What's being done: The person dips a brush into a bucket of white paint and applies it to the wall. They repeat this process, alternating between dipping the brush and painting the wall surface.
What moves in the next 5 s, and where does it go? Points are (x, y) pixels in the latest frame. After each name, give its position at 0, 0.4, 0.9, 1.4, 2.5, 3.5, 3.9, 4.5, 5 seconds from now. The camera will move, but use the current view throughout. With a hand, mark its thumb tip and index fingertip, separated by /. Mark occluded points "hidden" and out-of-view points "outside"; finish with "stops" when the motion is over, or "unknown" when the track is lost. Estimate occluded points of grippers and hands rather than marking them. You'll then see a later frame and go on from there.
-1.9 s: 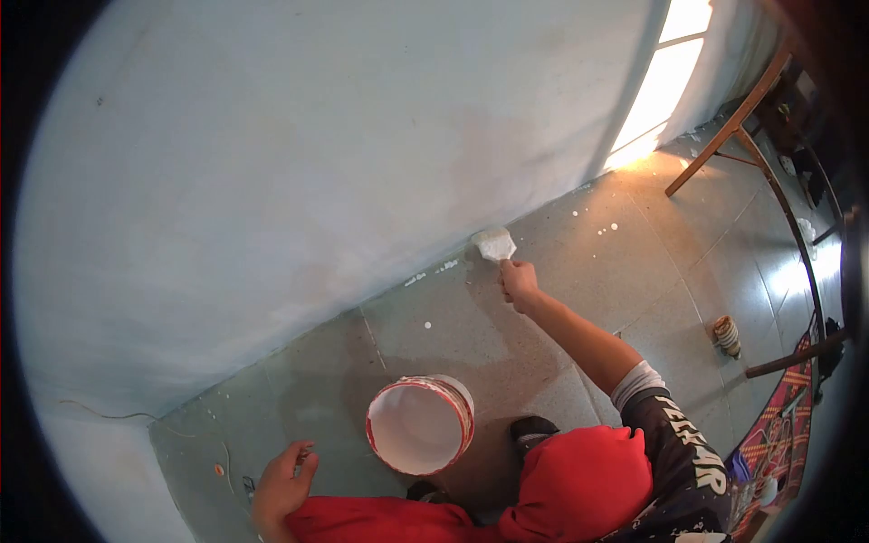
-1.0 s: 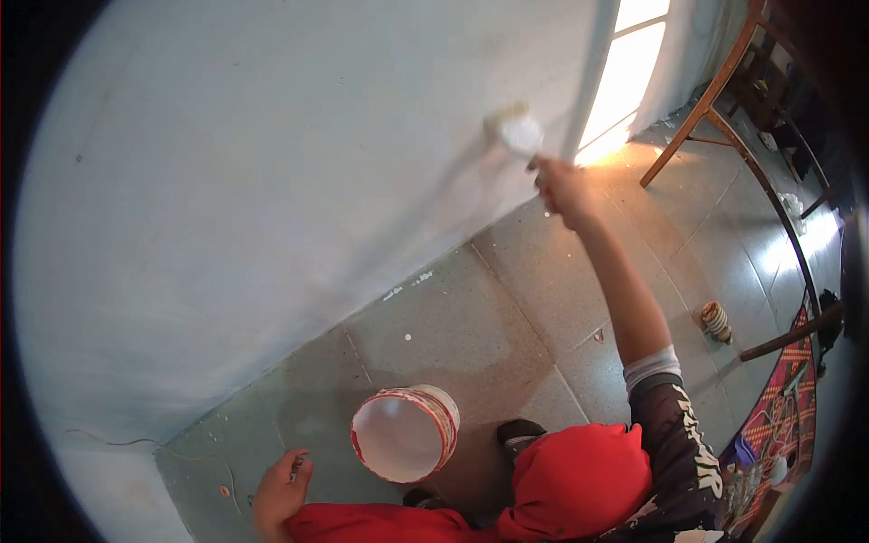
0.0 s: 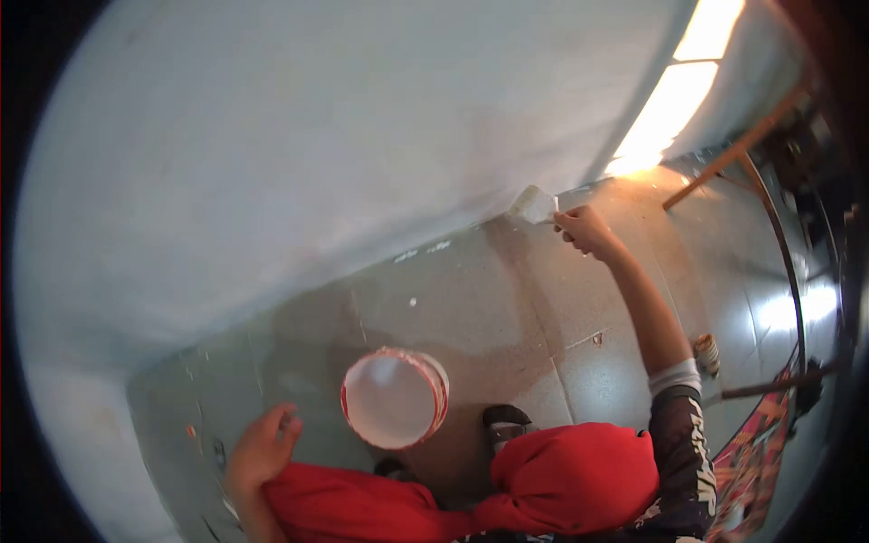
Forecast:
wide white paintbrush: (539, 208) (391, 338) (375, 397) (382, 398) (389, 397) (373, 400) (407, 401) (546, 187) (607, 119)
left hand: (298, 423)/(290, 408) (304, 446)/(294, 420) (290, 456)/(283, 430) (292, 463)/(283, 437) (291, 461)/(284, 436) (296, 472)/(284, 442) (295, 468)/(286, 440) (306, 443)/(299, 418) (305, 435)/(300, 411)
right hand: (556, 209)/(558, 227) (413, 314)/(436, 328) (384, 383)/(405, 379) (400, 392)/(406, 392) (405, 393)/(409, 390) (384, 385)/(397, 383) (429, 381)/(448, 389) (578, 198)/(558, 230) (609, 146)/(604, 155)

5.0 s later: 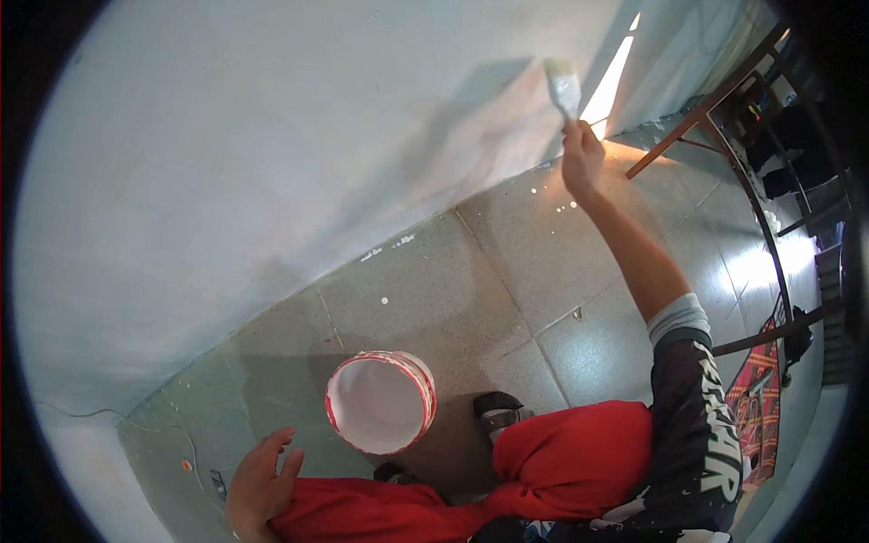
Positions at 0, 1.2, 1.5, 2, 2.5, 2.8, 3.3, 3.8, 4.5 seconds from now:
wide white paintbrush: (565, 92) (523, 175) (526, 80) (502, 175) (496, 147) (512, 95) (505, 169) (593, 33) (584, 28)
right hand: (569, 119)/(564, 128) (532, 177)/(541, 193) (544, 91)/(554, 110) (512, 181)/(520, 199) (507, 159)/(514, 175) (527, 110)/(530, 133) (517, 173)/(525, 194) (618, 47)/(615, 68) (605, 42)/(605, 65)

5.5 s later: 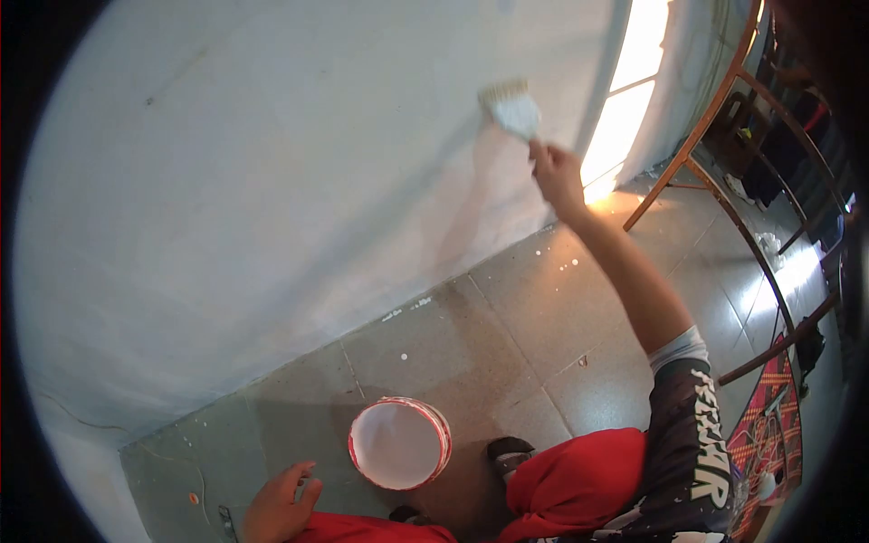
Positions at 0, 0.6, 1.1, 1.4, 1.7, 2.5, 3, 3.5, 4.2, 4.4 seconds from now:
wide white paintbrush: (516, 114) (494, 241) (399, 360) (379, 403) (388, 420) (387, 410) (395, 420) (405, 438) stops
left hand: (318, 483)/(311, 467) (310, 493)/(301, 475) (309, 490)/(300, 470) (318, 491)/(309, 469) (325, 490)/(314, 467) (321, 492)/(311, 467) (322, 491)/(310, 468) (346, 445)/(336, 437) (349, 438)/(346, 433) (349, 437)/(345, 433)
right hand: (532, 140)/(530, 160) (511, 247)/(519, 266) (428, 367)/(444, 354) (407, 406)/(410, 380) (421, 421)/(416, 399) (422, 412)/(422, 393) (430, 418)/(423, 400) (441, 425)/(429, 414) stops

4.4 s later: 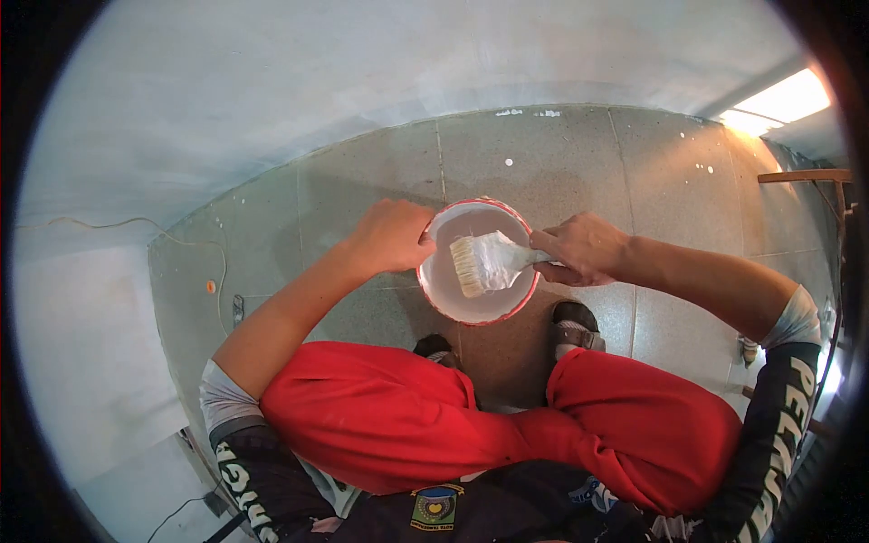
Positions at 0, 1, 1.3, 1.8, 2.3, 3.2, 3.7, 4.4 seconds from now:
left hand: (425, 238)/(419, 230) (424, 239)/(416, 231) (429, 236)/(419, 232) (430, 235)/(419, 231) (433, 230)/(422, 223) (430, 224)/(426, 220) (430, 222)/(417, 220) (382, 234)/(383, 228)
right hand: (545, 267)/(541, 242) (544, 266)/(540, 243) (546, 265)/(539, 242) (545, 267)/(538, 242) (543, 268)/(542, 242) (551, 259)/(538, 237) (542, 262)/(533, 239) (513, 268)/(506, 247)

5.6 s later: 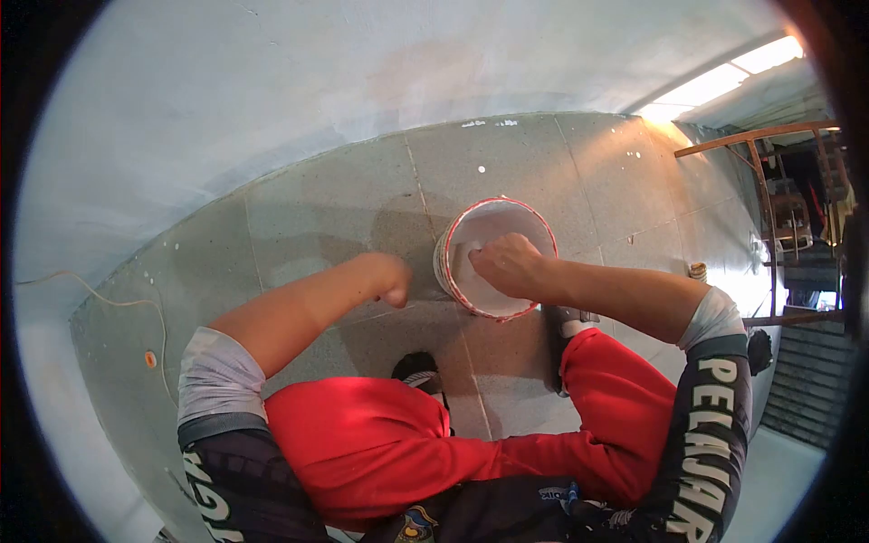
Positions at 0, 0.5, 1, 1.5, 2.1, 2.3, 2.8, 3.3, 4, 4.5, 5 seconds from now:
wide white paintbrush: (467, 259) (509, 248) (549, 244) (579, 228) outside hidden hidden hidden outside hidden hidden
left hand: (391, 297)/(381, 293) (396, 301)/(386, 290) (396, 294)/(385, 287) (389, 293)/(376, 289) (365, 287)/(357, 282) (326, 246)/(316, 244) (320, 234)/(314, 234) (367, 205)/(365, 207) (391, 204)/(390, 199) (366, 204)/(363, 205) (341, 202)/(337, 208)
right hand: (492, 265)/(491, 261) (539, 230)/(550, 232) (589, 231)/(585, 252) (613, 223)/(604, 258) (694, 38)/(667, 56) unknown

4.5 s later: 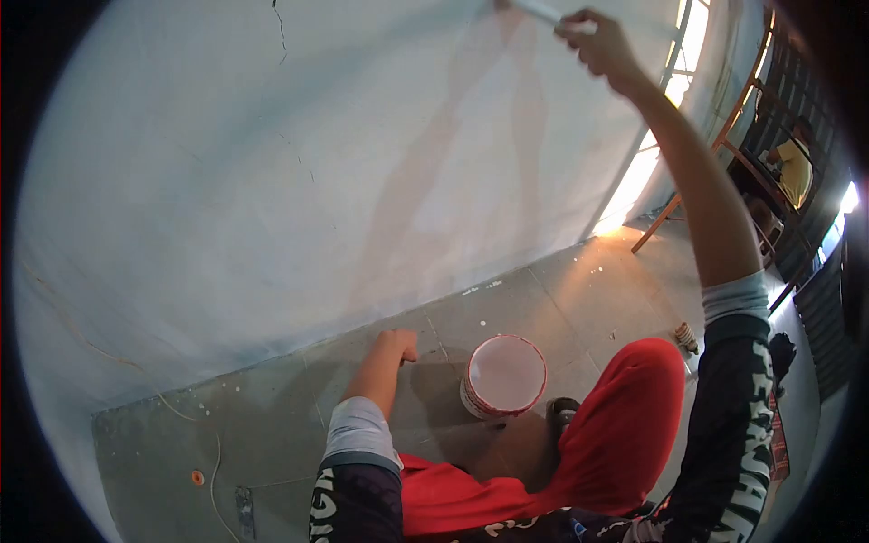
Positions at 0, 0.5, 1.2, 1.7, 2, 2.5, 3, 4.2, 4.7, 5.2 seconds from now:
wide white paintbrush: (534, 10) (535, 103) (513, 175) outside (471, 153) (459, 168) (448, 183) (407, 65) (423, 222) hidden
left hand: (406, 356)/(404, 357) (389, 355)/(386, 359) (382, 360)/(375, 365) (383, 358)/(380, 362) (385, 358)/(385, 353) (384, 353)/(382, 349) (392, 345)/(391, 341) unknown
right hand: (557, 30)/(562, 26) (558, 115)/(563, 111) (534, 183)/(539, 176) outside (495, 170)/(500, 162) outside (473, 184)/(479, 181) (423, 89)/(430, 75) (439, 223)/(445, 216) outside

